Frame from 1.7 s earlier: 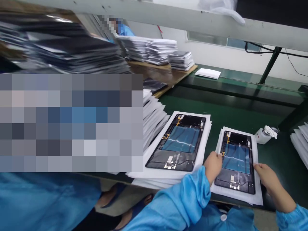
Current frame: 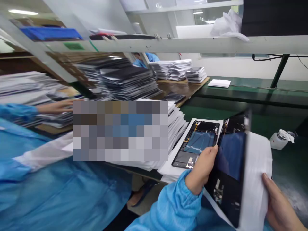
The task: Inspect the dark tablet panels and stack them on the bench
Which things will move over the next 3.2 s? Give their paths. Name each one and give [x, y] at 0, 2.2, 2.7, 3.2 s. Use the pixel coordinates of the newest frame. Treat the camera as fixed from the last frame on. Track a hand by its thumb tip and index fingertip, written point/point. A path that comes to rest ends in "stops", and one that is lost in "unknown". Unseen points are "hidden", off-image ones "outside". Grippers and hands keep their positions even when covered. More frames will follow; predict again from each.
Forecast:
dark tablet panel with blue film: [230, 167] [194, 139] stops
white foam sleeve: [257, 176] [178, 166] stops
white foam sleeve: hidden [238, 134] [246, 177] [255, 168]
left hand: [218, 145]/[220, 153] [238, 151]/[236, 153] unknown
right hand: [260, 173]/[254, 173] [273, 157]/[257, 158] [272, 166]/[264, 165] [260, 159]/[256, 159]

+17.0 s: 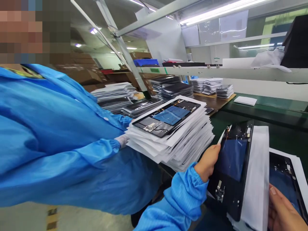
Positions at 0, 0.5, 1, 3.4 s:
dark tablet panel with blue film: [232, 167] [220, 168] [221, 161] hidden
white foam sleeve: [257, 176] [235, 169] [239, 154] hidden
dark tablet panel with blue film: [284, 183] [284, 183] [278, 186] [220, 160]
white foam sleeve: hidden [302, 190] outside [238, 155]
left hand: [219, 143]/[224, 149] [210, 148]/[210, 154] [253, 168]/[248, 176] [239, 162]/[233, 170]

